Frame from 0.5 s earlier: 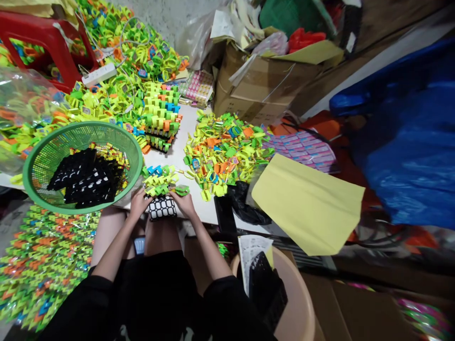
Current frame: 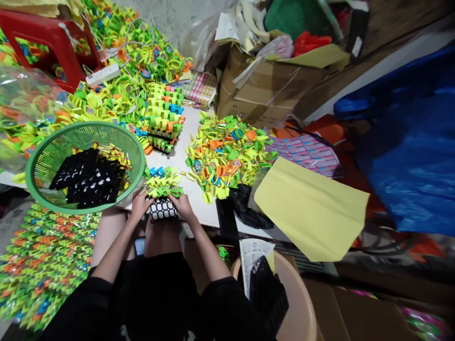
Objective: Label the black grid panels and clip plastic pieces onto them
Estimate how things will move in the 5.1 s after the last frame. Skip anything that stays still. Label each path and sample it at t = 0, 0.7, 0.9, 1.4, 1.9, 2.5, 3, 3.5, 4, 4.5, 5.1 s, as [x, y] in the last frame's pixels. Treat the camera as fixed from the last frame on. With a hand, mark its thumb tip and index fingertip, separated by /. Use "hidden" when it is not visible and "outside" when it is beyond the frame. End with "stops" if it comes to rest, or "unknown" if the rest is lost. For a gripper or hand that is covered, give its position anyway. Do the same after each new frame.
black grid panel with clipped pieces: [163, 198] [162, 199] [163, 197] [162, 196] [163, 197] [163, 197] [163, 197] [163, 198] [163, 198] [163, 196] [169, 190]
yellow plastic piece with dark face: [191, 176] [191, 176] [191, 176] [192, 179] [187, 187] [183, 189] [175, 189] hidden hidden hidden hidden
right hand: [168, 193]/[167, 196] [172, 192]/[170, 191] [182, 179]/[181, 173] [190, 191]/[189, 189] [175, 189]/[174, 188] [173, 191]/[171, 191] [171, 192]/[169, 189] [170, 191]/[167, 190] [170, 192]/[167, 190] [207, 190]/[201, 186] [209, 193]/[205, 189]

